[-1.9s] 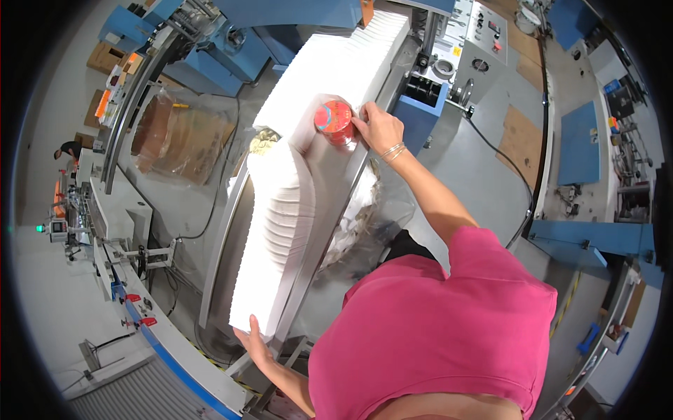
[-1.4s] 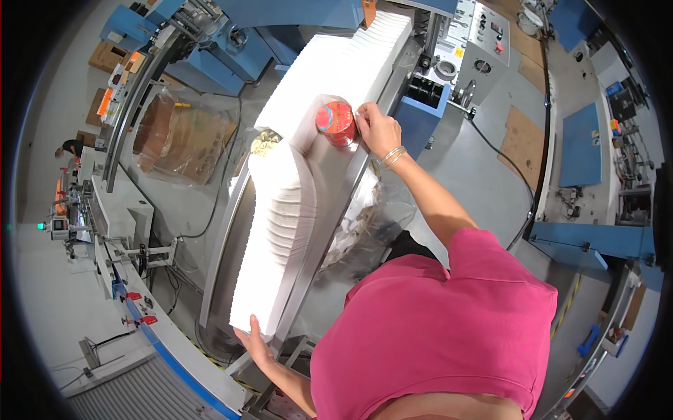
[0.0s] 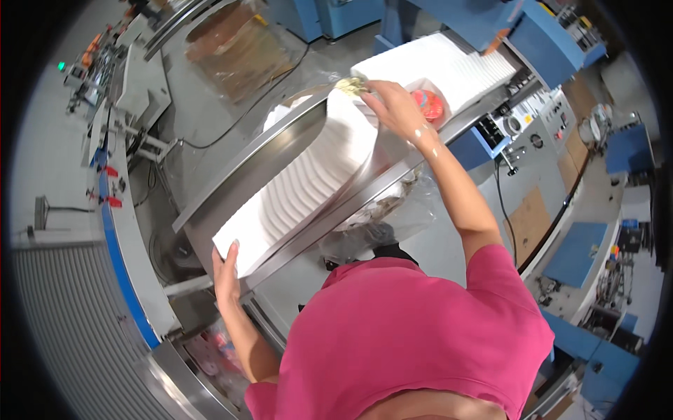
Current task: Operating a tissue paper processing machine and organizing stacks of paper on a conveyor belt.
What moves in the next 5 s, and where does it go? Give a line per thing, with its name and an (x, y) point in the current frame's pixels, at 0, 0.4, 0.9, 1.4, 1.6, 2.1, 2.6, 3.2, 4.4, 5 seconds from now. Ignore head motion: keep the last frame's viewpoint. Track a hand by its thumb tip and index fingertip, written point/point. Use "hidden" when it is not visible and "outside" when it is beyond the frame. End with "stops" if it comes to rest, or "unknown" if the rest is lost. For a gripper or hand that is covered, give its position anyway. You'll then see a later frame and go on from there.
long stack of white folded tissues: (307, 187) (293, 202) (287, 212) (277, 212) (258, 213) (187, 315) (195, 394) (197, 399) (187, 394) (173, 390)
left hand: (233, 245)/(223, 239) (238, 244)/(230, 235) (234, 254)/(229, 241) (244, 251)/(233, 238) (229, 262)/(210, 245) (201, 364)/(189, 359) outside (204, 400)/(216, 384) (159, 357)/(163, 352) (163, 357)/(159, 362)
right hand: (371, 98)/(373, 91) (339, 116)/(371, 122) (347, 150)/(368, 139) (327, 179)/(324, 157) (313, 174)/(314, 149) (195, 245)/(181, 236) (168, 368)/(167, 363) (181, 405)/(175, 402) (161, 344)/(164, 356) (168, 345)/(165, 353)

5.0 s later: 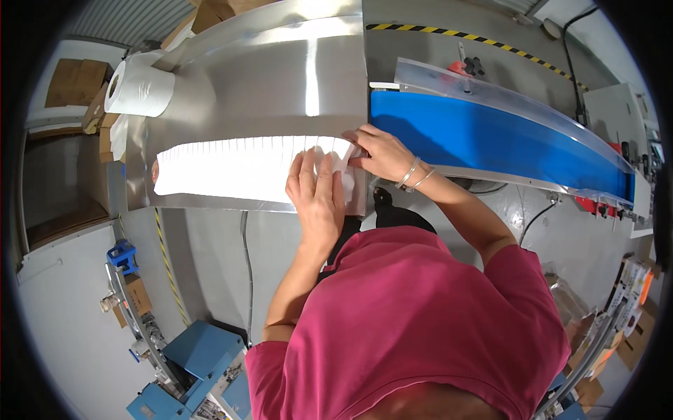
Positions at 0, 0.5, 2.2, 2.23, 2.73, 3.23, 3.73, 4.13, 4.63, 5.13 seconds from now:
long stack of white folded tissues: (254, 168) (246, 168) (242, 169) (243, 169) (238, 166) (237, 167) (230, 169) (234, 167) (220, 169) (228, 169)
small white tissue bundle: (349, 168) (353, 163) (600, 172) (600, 172) (600, 172) hidden hidden hidden hidden hidden
small white tissue bundle: hidden hidden (463, 131) (598, 178) (598, 178) (598, 178) (598, 178) (598, 178) hidden hidden
small white tissue bundle: hidden hidden hidden hidden (404, 138) (601, 181) stops
small white tissue bundle: hidden hidden hidden hidden hidden hidden (342, 156) (543, 155) stops
small white tissue bundle: hidden hidden hidden hidden hidden hidden hidden hidden (288, 167) (561, 163)
left hand: (335, 177)/(328, 157) (334, 177)/(326, 162) (314, 168)/(312, 151) (314, 169)/(312, 152) (307, 166)/(303, 149) (308, 167)/(309, 151) (301, 164)/(293, 149) (302, 165)/(298, 151) (296, 163)/(290, 151) (293, 165)/(292, 151)
right hand: (356, 160)/(345, 135) (368, 157)/(364, 141) (458, 120)/(469, 110) (435, 125)/(443, 108) (431, 120)/(436, 129) (343, 148)/(334, 124) (402, 129)/(408, 128) (425, 118)/(434, 98) (347, 153)/(342, 136) (386, 135)/(385, 107)

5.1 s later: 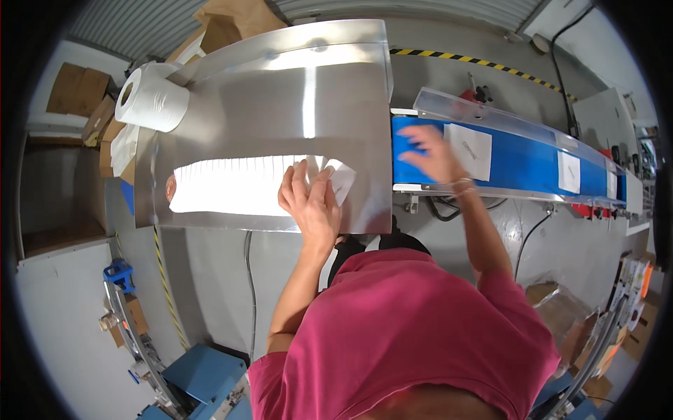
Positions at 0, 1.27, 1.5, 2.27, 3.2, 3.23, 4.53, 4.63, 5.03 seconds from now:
long stack of white folded tissues: (261, 186) (253, 182) (250, 184) (247, 185) (241, 183) (241, 183) (243, 182) (241, 185) (237, 182)
small white tissue bundle: hidden (355, 188) (397, 164) (603, 189) (603, 189) (603, 189) hidden hidden hidden
small white tissue bundle: hidden hidden hidden (392, 161) (568, 178) (568, 178) (568, 178) (568, 178) hidden
small white tissue bundle: hidden hidden hidden hidden (312, 179) (312, 179) (476, 156) stops
left hand: (326, 184)/(327, 171) (319, 184)/(319, 172) (309, 181)/(304, 165) (297, 184)/(291, 170) (304, 184)/(300, 170) (303, 184)/(299, 169) (297, 183)/(294, 168) (295, 185)/(294, 172) (287, 180)/(281, 164)
right hand: (410, 158)/(410, 132) (345, 179)/(336, 162) (416, 145)/(421, 147) (405, 144)/(409, 144) (320, 174)/(312, 153) (320, 174)/(311, 153) (430, 136)/(440, 119) (358, 162)/(352, 135) (383, 149)/(391, 148)

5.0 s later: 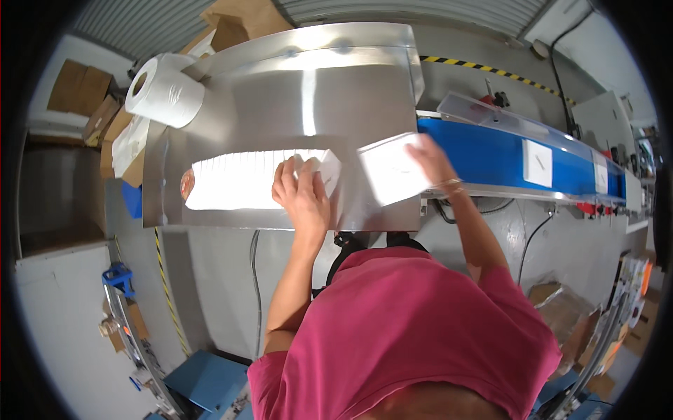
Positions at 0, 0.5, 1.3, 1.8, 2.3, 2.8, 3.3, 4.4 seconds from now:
long stack of white folded tissues: (263, 181) (260, 180) (256, 180) (253, 180) (253, 182) (249, 180) (250, 181) (242, 180)
small white tissue bundle: (394, 168) (598, 177) (598, 177) (598, 177) (598, 177) (598, 177) hidden hidden
small white tissue bundle: hidden hidden (440, 151) (562, 168) (562, 168) (562, 168) (562, 168) hidden
small white tissue bundle: hidden hidden hidden (321, 169) (448, 148) (474, 151) stops
small white tissue bundle: hidden hidden hidden hidden hidden (309, 177) (444, 148) (594, 170)
left hand: (315, 178)/(310, 162) (314, 178)/(313, 163) (305, 178)/(302, 165) (310, 182)/(310, 169) (293, 180)/(289, 165) (305, 182)/(302, 167) (287, 179)/(283, 165) (281, 180)/(279, 165)
right hand: (405, 150)/(412, 148) (384, 154)/(382, 129) (457, 140)/(460, 143) (328, 175)/(314, 154) (457, 143)/(469, 136) (323, 177)/(310, 161) (459, 136)/(475, 130) (470, 135)/(489, 121)

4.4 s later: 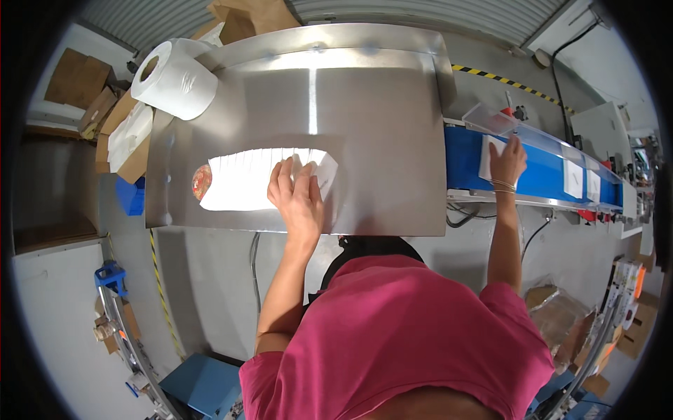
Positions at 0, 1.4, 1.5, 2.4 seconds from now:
small white tissue bundle: (494, 160) (580, 178) stops
left hand: (311, 181)/(310, 166) (302, 180)/(302, 166) (301, 180)/(301, 167) (225, 167)/(201, 161)
right hand: (489, 144)/(508, 132) (328, 165)/(318, 144) (325, 165)/(315, 144) (326, 173)/(316, 149)

